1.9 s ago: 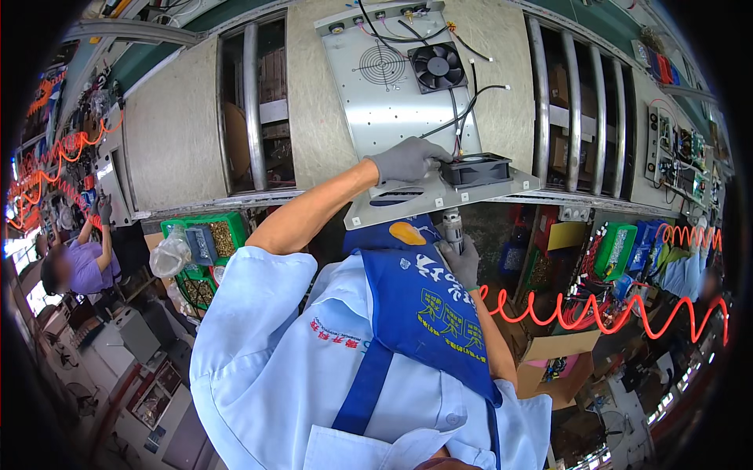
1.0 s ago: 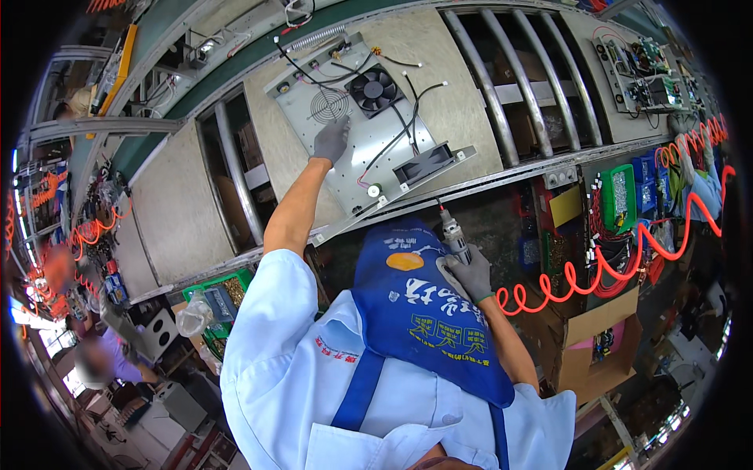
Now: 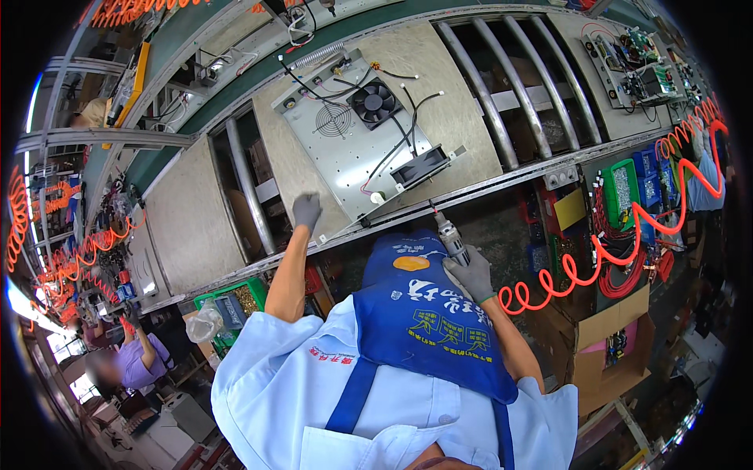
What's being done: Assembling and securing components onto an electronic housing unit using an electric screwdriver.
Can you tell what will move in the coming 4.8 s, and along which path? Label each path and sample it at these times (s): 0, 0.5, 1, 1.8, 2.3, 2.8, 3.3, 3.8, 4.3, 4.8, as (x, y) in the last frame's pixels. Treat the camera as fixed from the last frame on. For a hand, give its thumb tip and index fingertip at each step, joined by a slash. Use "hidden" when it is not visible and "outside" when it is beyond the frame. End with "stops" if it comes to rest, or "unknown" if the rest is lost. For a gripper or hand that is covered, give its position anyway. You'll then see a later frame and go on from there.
silver power screwdriver: (451, 237) (458, 238) (468, 227) (457, 214) (451, 207) (453, 205) (452, 202) (453, 201) (455, 199) (465, 211)
left hand: (317, 194)/(318, 200) (424, 195)/(428, 203) (439, 189)/(445, 193) (432, 190)/(439, 177) (418, 138)/(399, 158) (418, 138)/(405, 154) (418, 137)/(410, 152) (419, 135)/(413, 149) (420, 133)/(415, 147) (427, 135)/(417, 156)
right hand: (448, 262)/(457, 254) (457, 265)/(467, 254) (468, 252)/(476, 244) unknown

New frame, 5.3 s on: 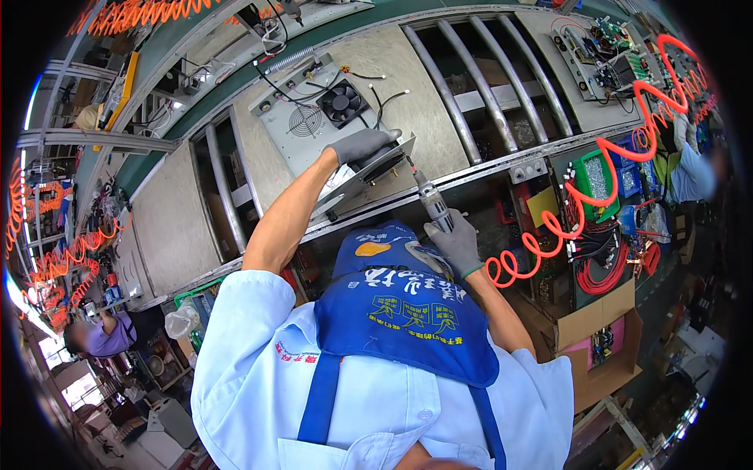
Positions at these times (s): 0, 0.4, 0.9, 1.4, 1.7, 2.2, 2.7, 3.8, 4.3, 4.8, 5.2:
silver power screwdriver: (433, 202) (431, 199) (430, 196) (429, 197) (421, 216) (399, 223) stops
right hand: (429, 228)/(440, 220) (430, 224)/(437, 223) (430, 221)/(439, 217) (426, 222)/(438, 215) (421, 241)/(431, 232) (399, 251)/(412, 238) (396, 251)/(409, 238) (394, 248)/(405, 241) stops

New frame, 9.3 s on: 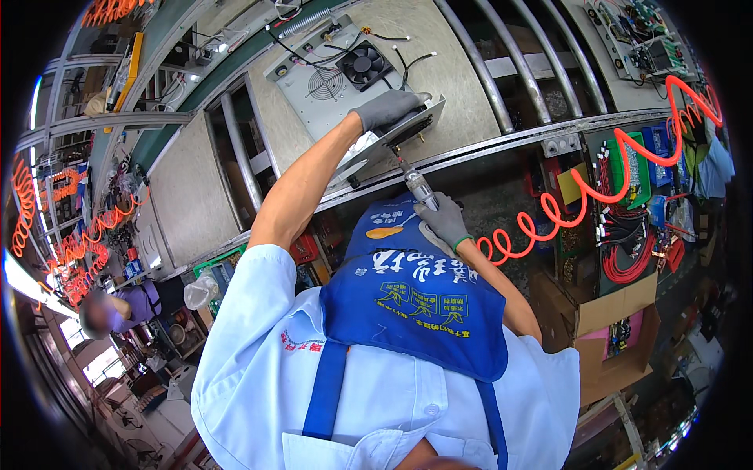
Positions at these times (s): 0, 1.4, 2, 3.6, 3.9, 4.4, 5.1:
silver power screwdriver: (420, 189) (449, 210) (431, 227) (361, 242) (351, 234) (386, 234) (408, 231)
left hand: (427, 95)/(415, 115) (335, 130)/(333, 124) (346, 99)/(348, 98) (294, 210)/(319, 202) (317, 143)/(317, 133) (333, 122)/(333, 91) (299, 207)/(301, 202)
right hand: (418, 208)/(429, 207) (446, 234)/(457, 229) (419, 247)/(434, 246) (365, 270)/(374, 243) (349, 264)/(360, 235) (367, 265)/(385, 247) (400, 262)/(415, 246)

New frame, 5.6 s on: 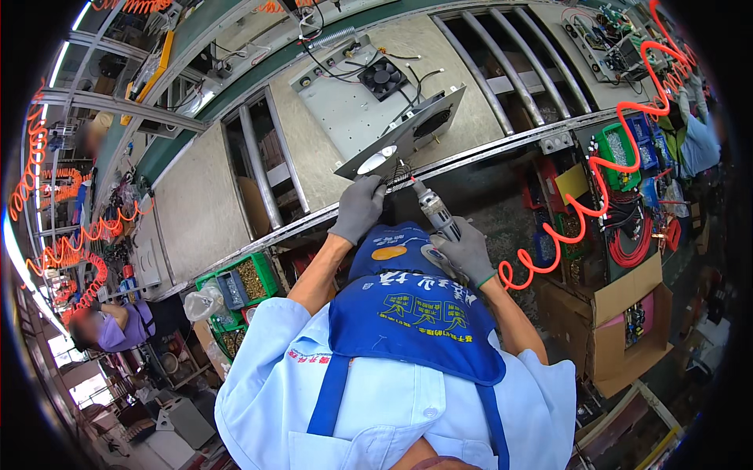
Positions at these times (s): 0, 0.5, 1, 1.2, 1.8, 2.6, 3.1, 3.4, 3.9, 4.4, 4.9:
silver power screwdriver: (437, 213) (433, 201) (427, 192) (429, 194) (433, 208) (436, 209) (438, 207) (440, 207) (435, 206) stops
black cooling fan: (382, 78) (382, 78) (382, 78) (382, 78) (382, 80) (360, 122) (362, 149) (369, 143) (354, 122) (356, 138) (368, 117)
left hand: (383, 188)/(379, 187) (380, 180)/(379, 180) (376, 182)/(378, 174) (368, 190)/(370, 183) (366, 87)/(366, 81) (353, 141)/(356, 121) (355, 173)/(345, 151) (370, 156)/(370, 136) (345, 139)/(344, 120) (357, 149)/(350, 136) (365, 125)/(359, 122)
right hand: (436, 240)/(445, 228) (433, 227)/(443, 217) (425, 217)/(437, 209) (425, 216)/(437, 212) (428, 232)/(440, 221) (432, 232)/(443, 217) (437, 229)/(445, 217) (438, 231)/(446, 220) (433, 228)/(442, 218) stops

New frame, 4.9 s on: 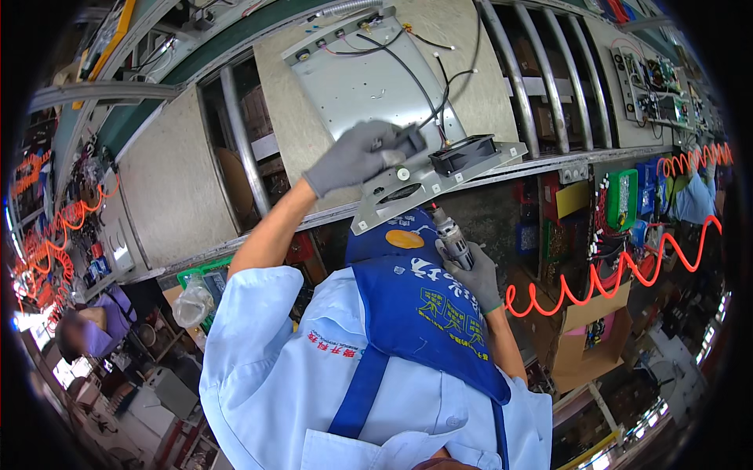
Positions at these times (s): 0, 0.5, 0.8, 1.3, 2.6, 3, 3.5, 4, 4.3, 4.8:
silver power screwdriver: (452, 239) (452, 245) (454, 246) (453, 245) (455, 247) (454, 246) (458, 250) (454, 249) (455, 252) (451, 260)
black cooling fan: (404, 143) (401, 184) (400, 184) (403, 183) (405, 184) (405, 184) (398, 184) stops
left hand: (400, 157)/(390, 146) (400, 186)/(393, 183) (400, 189)/(393, 184) (403, 187)/(396, 183) (403, 188)/(395, 185) (402, 189)/(396, 184) (389, 129)/(386, 118) (373, 90)/(374, 85) (347, 99)/(356, 100) (375, 92)/(373, 91)
right hand: (448, 265)/(457, 250) (445, 270)/(454, 255) (446, 270)/(455, 255) (447, 270)/(456, 256) (447, 269)/(458, 258) (446, 267)/(457, 256) (448, 274)/(459, 265) (444, 271)/(454, 265) (444, 274)/(455, 267) (440, 280)/(452, 276)

